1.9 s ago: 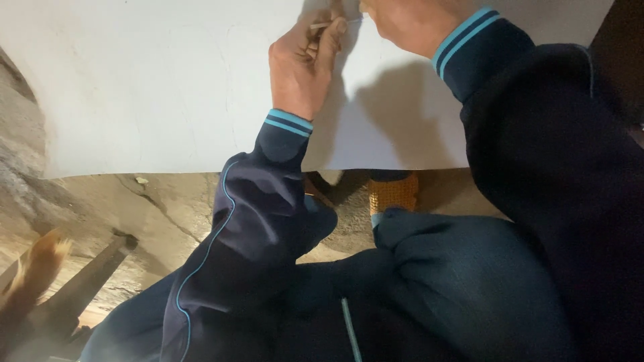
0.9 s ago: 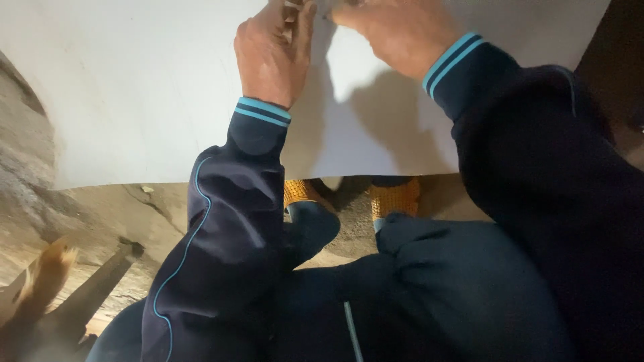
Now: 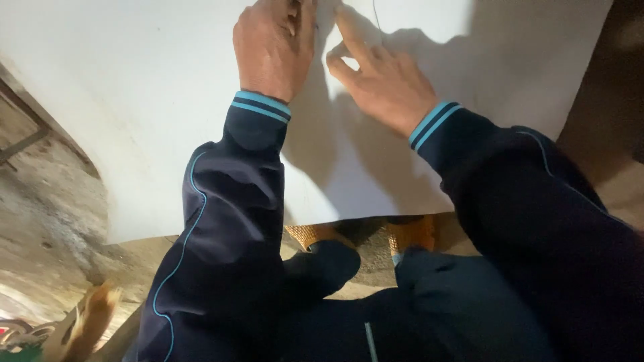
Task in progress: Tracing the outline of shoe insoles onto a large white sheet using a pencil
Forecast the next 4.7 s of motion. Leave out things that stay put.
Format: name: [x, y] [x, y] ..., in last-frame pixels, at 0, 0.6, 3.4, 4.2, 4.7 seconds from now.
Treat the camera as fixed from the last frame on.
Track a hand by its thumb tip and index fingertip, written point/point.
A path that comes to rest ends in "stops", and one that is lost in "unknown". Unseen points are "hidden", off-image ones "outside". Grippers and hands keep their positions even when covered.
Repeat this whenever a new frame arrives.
thin white pencil with blue tip: hidden hidden [228, 226] [281, 15] [262, 13]
translucent white insole template: [348, 25] [348, 25] hidden [306, 15] [313, 25]
left hand: outside/[294, 28] outside [235, 231]/[241, 224] [305, 25]/[271, 8] [272, 25]/[265, 36]
right hand: [378, 77]/[338, 58] [363, 78]/[333, 56] unknown

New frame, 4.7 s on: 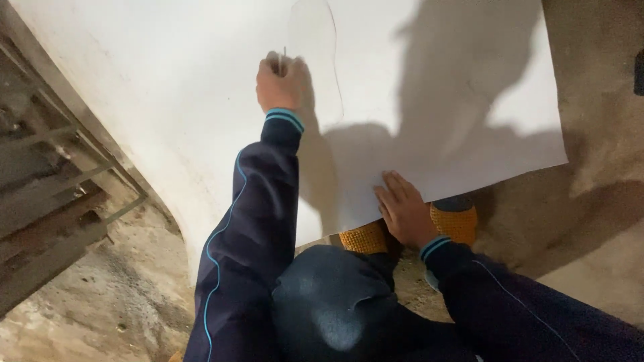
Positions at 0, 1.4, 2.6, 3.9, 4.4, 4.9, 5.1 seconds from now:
thin white pencil with blue tip: [283, 61] [290, 79] [291, 83] [290, 83] [289, 83] [297, 107] [310, 106]
left hand: [290, 67]/[287, 75] [303, 86]/[296, 90] [302, 89]/[296, 97] [300, 91]/[296, 103] [301, 88]/[293, 102] [290, 90]/[304, 111] [315, 102]/[319, 116]
right hand: [380, 204]/[375, 188] [377, 205]/[373, 188] [347, 143]/[338, 123] [350, 145]/[337, 126] [351, 147]/[334, 119] [352, 152]/[335, 120] [357, 149]/[335, 119]

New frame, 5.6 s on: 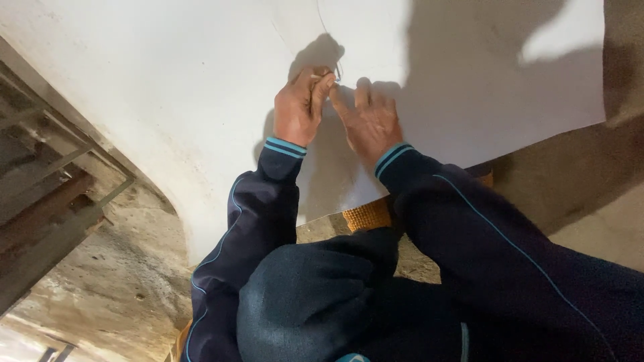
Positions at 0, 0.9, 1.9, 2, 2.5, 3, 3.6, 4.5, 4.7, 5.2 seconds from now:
thin white pencil with blue tip: [323, 76] [327, 74] [313, 44] [317, 48] [307, 32] [301, 17] [293, 2] outside outside outside
left hand: [328, 79]/[328, 82] [332, 77]/[330, 82] [321, 49]/[322, 47] [324, 52]/[324, 52] [316, 37]/[313, 40] [311, 22]/[311, 18] [306, 6]/[305, 6] outside outside outside
right hand: [357, 116]/[335, 86] [358, 112]/[334, 87] [333, 114]/[320, 79] [333, 114]/[319, 79] [328, 101]/[316, 75] [324, 82]/[311, 59] [309, 78]/[312, 70] [291, 51]/[284, 22] [292, 63]/[283, 24] [285, 52]/[277, 4]

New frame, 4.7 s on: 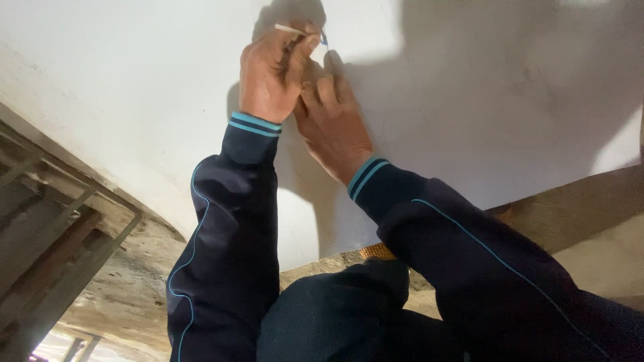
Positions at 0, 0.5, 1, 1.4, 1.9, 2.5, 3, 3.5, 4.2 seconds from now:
thin white pencil with blue tip: [299, 32] [289, 9] outside outside outside outside outside outside [232, 12]
left hand: [311, 39]/[312, 33] [302, 18]/[302, 18] outside outside/[293, 8] outside outside outside outside [237, 6]/[247, 14]
right hand: [300, 112]/[289, 78] [292, 101]/[282, 59] [290, 92]/[280, 54] [294, 97]/[274, 51] [315, 84]/[274, 33] [325, 86]/[284, 45] [327, 76]/[272, 23] [333, 76]/[284, 26] [332, 73]/[285, 22]

